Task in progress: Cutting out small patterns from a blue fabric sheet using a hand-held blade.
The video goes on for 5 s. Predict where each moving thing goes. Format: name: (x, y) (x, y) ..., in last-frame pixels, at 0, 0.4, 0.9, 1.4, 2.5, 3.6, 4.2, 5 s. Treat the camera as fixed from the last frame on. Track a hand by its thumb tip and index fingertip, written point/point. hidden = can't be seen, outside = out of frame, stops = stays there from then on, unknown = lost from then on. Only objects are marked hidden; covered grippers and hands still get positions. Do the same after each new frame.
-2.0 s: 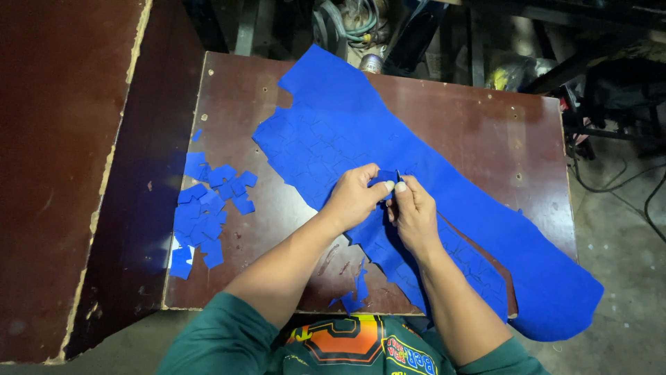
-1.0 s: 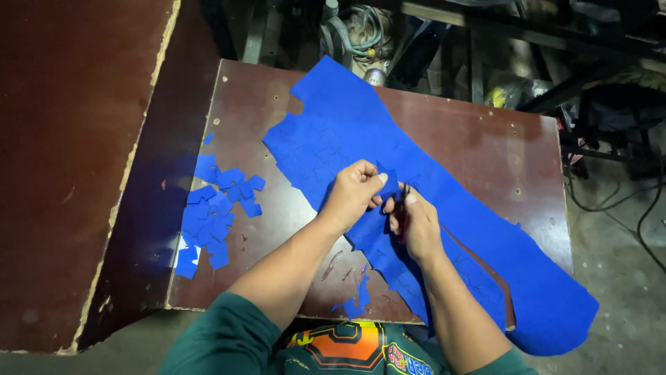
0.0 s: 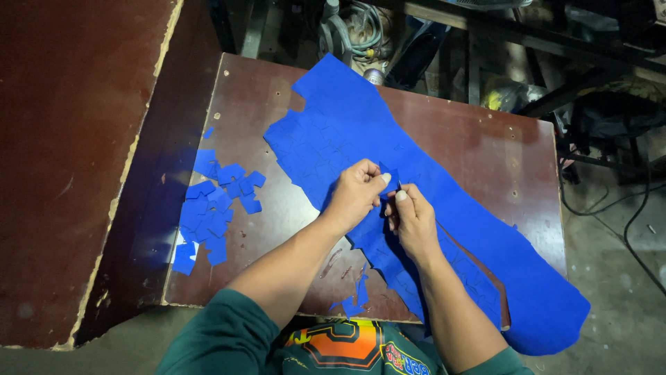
red-handled thread snips: (399, 195) (399, 194) (398, 194) (399, 193) (403, 190) (426, 193) (402, 201) (397, 194)
small blue fabric piece: (390, 179) (391, 179) (390, 178) (390, 178) (395, 187) (402, 193) (385, 172) (390, 175)
left hand: (387, 178)/(384, 180) (387, 178)/(384, 180) (386, 176)/(383, 178) (386, 178)/(383, 180) (390, 187)/(389, 189) (395, 197)/(391, 193) (382, 171)/(378, 168) (386, 177)/(384, 173)
right hand: (401, 192)/(389, 196) (403, 191)/(390, 195) (400, 191)/(389, 197) (402, 191)/(390, 196) (405, 190)/(392, 194) (407, 192)/(413, 191) (406, 196)/(392, 185) (397, 193)/(387, 199)

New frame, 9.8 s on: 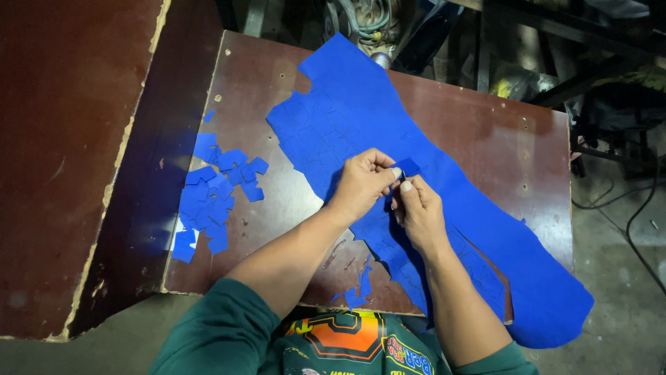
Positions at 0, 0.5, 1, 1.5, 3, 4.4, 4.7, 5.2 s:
red-handled thread snips: (403, 182) (404, 185) (404, 186) (405, 185) (404, 183) (403, 183) (404, 184) (420, 185)
right hand: (406, 182)/(394, 191) (407, 182)/(393, 187) (409, 183)/(394, 188) (408, 183)/(393, 188) (408, 182)/(394, 191) (407, 183)/(396, 195) (408, 183)/(397, 197) (408, 185)/(409, 186)

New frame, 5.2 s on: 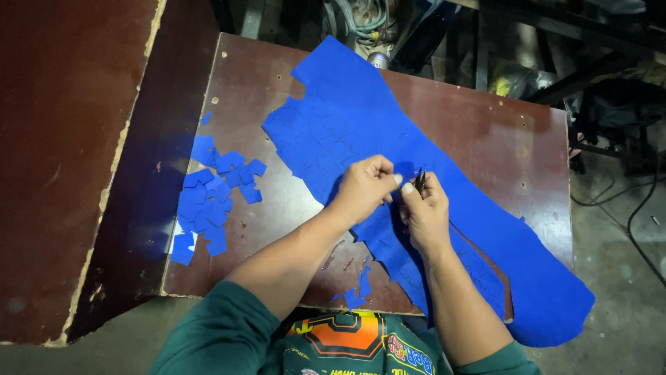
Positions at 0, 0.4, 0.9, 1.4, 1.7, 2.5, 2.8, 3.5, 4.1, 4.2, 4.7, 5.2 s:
red-handled thread snips: (418, 184) (414, 199) (403, 192) (401, 189) (399, 188) (403, 195) (399, 194) (396, 190) (397, 188) stops
small blue fabric piece: (404, 173) (396, 168) (392, 163) (397, 170) (399, 169) (394, 164) (395, 164) (391, 167) (393, 168) stops
left hand: (397, 179)/(396, 178) (389, 169)/(390, 164) (384, 162)/(385, 160) (392, 172)/(395, 166) (390, 168)/(393, 172) (386, 167)/(390, 161) (384, 166)/(390, 155) (384, 161)/(391, 154) (386, 163)/(390, 155) (389, 165)/(393, 156) (390, 166)/(387, 160) (391, 167)/(388, 163)
right hand: (406, 185)/(407, 186) (421, 179)/(405, 179) (408, 187)/(395, 185) (405, 183)/(390, 186) (404, 183)/(390, 188) (408, 186)/(394, 182) (407, 187)/(391, 183) (401, 186)/(386, 187) (401, 188)/(385, 187) (401, 187)/(386, 190) stops

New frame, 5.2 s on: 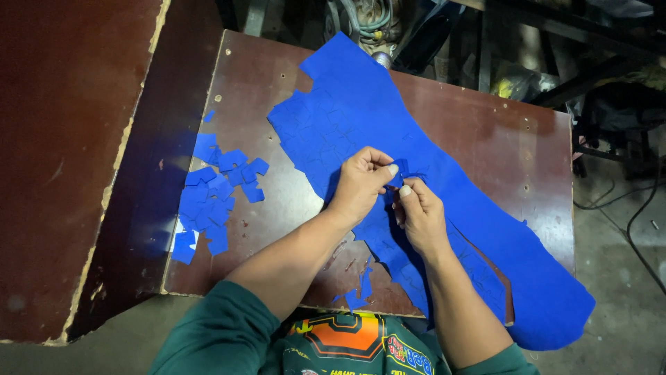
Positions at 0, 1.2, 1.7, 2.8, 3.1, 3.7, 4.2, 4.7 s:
red-handled thread snips: (402, 186) (402, 187) (414, 198) (403, 190) (404, 189) (404, 186) (407, 183) (419, 199)
left hand: (395, 168)/(391, 164) (395, 168)/(392, 164) (388, 166)/(387, 159) (393, 169)/(396, 171) (394, 168)/(398, 170) (397, 173)/(399, 174) (400, 178)/(402, 178) (390, 175)/(401, 171)
right hand: (405, 187)/(393, 193) (404, 186)/(393, 193) (419, 185)/(402, 182) (408, 184)/(395, 186) (409, 184)/(396, 187) (409, 185)/(397, 189) (410, 183)/(399, 190) (431, 179)/(414, 176)

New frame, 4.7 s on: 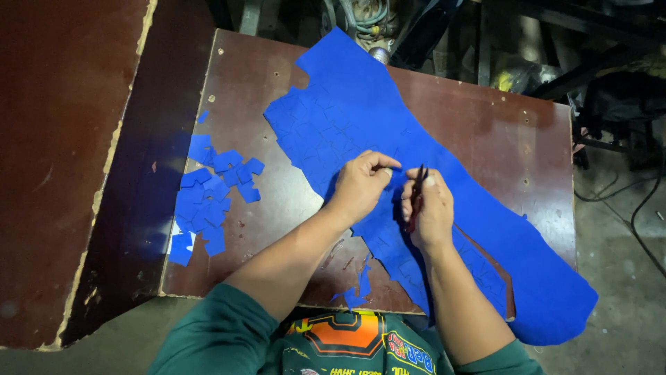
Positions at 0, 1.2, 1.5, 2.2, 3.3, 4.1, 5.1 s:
red-handled thread snips: (416, 196) (407, 191) (403, 187) (403, 185) (404, 182) (417, 195) (413, 195)
small blue fabric piece: (394, 177) (398, 174) (396, 178) (396, 180) (397, 182) (394, 178) (255, 168)
left hand: (386, 172)/(398, 168) (391, 170)/(391, 169) (390, 171)/(389, 169) (389, 173)/(389, 171) (391, 178)/(392, 174) (388, 178)/(391, 172) (252, 170)/(245, 145)
right hand: (428, 176)/(410, 173) (412, 183)/(402, 176) (407, 182)/(394, 182) (407, 183)/(396, 187) (408, 183)/(397, 187) (425, 176)/(410, 175) (418, 175)/(407, 173)

